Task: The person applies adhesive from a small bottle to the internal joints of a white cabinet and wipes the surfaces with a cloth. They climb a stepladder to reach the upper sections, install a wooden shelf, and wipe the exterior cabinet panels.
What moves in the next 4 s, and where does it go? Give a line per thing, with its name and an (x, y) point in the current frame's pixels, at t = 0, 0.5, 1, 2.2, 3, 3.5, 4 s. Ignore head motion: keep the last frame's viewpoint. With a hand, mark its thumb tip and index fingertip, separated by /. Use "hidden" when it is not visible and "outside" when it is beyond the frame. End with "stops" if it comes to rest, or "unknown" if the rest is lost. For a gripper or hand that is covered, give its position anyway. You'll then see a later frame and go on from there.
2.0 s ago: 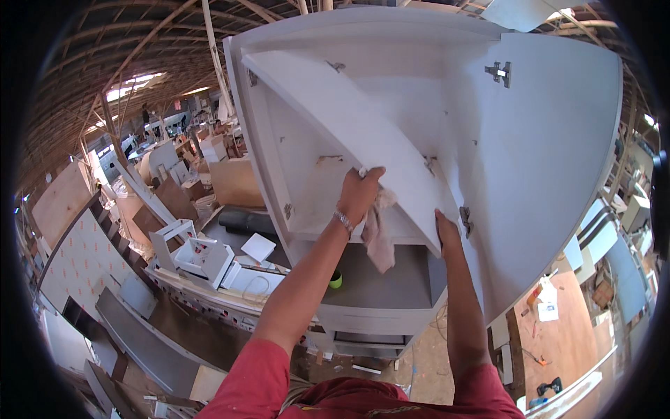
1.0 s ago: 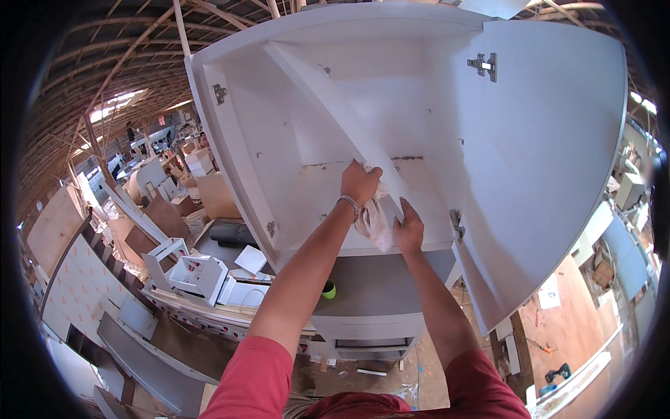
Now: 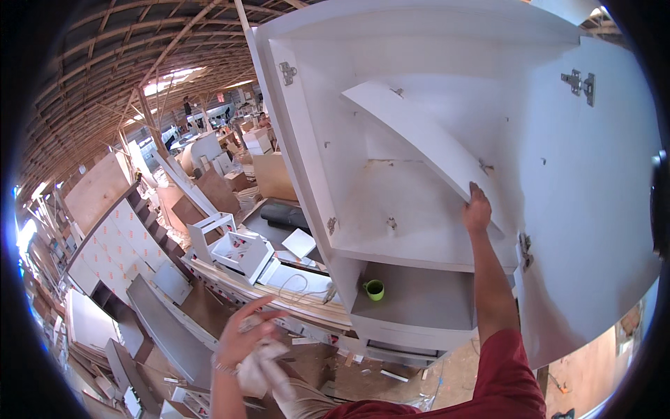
white cabinet door with hinges: (431, 145) (425, 169) (427, 169) (440, 181) stops
white cabinet door with hinges: (597, 199) (597, 199) (597, 199) (597, 199) (602, 232) (604, 220) (608, 192)
pale wiping cloth: (264, 367) (222, 414) hidden (327, 363) (513, 270) (504, 275) (560, 123)
left hand: (272, 326)/(272, 297) (196, 392)/(200, 386) (219, 402)/(215, 397) (313, 339)/(314, 339) (521, 230)/(514, 230) (513, 233)/(503, 229) (561, 64)/(566, 79)
right hand: (469, 201)/(473, 181) (471, 212)/(472, 192) (468, 203)/(467, 186) (432, 292)/(431, 278) (565, 332)/(591, 323) (562, 331)/(584, 321) (575, 324)/(587, 316)

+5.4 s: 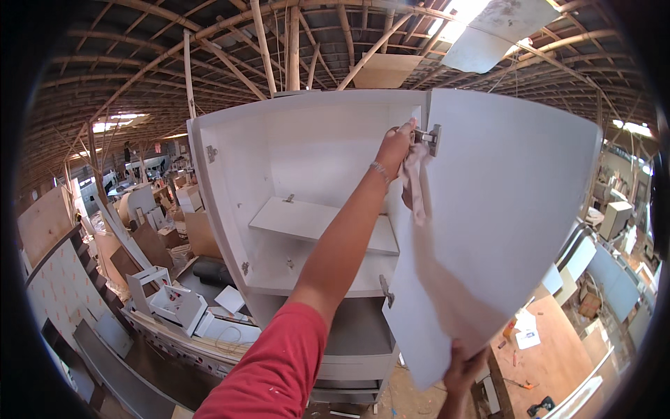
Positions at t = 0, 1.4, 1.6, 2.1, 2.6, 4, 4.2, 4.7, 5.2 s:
white cabinet door with hinges: (492, 220) (322, 258) (320, 239) (316, 207) (317, 211) (311, 227) (318, 229) stops
pale wiping cloth: (416, 178) (285, 271) (289, 243) (300, 222) (321, 233) (321, 255) (331, 281) outside (255, 414)
left hand: (413, 125)/(416, 140) (286, 222)/(287, 233) (295, 201)/(294, 211) (297, 184)/(296, 192) (307, 204)/(308, 211) (312, 230)/(316, 235) (330, 243)/(336, 246) (182, 417)/(189, 412) (226, 395)/(232, 396)
right hand: (459, 342)/(474, 329) (379, 319)/(380, 298) (390, 332)/(394, 304) (418, 262)/(440, 238) (401, 260)/(428, 236) (388, 211)/(402, 189) (318, 128)/(323, 106) (255, 126)/(267, 115) (240, 172)/(248, 159)

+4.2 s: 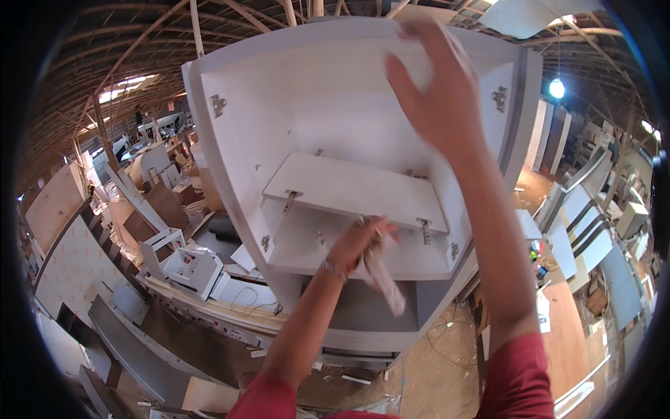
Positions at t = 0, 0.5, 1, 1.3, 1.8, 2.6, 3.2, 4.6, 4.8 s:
pale wiping cloth: (380, 270) outside (279, 407) (275, 413) outside (286, 418) (302, 264) (398, 312) (336, 382)
try square with green handle: hidden hidden hidden (273, 367) (382, 311) (390, 302) stops
left hand: (384, 222)/(387, 224) (203, 418)/(209, 410) (247, 388)/(253, 387) (254, 389)/(258, 390) (247, 416)/(255, 417) (264, 401)/(268, 403) (274, 401)/(274, 396) outside outside
right hand: (402, 61)/(413, 28) (283, 61)/(298, 47) (260, 128)/(273, 106) (271, 343)/(274, 336) (398, 315)/(394, 317) (348, 362)/(342, 361) (304, 277)/(302, 271) (394, 319)/(397, 314) (337, 381)/(338, 377)

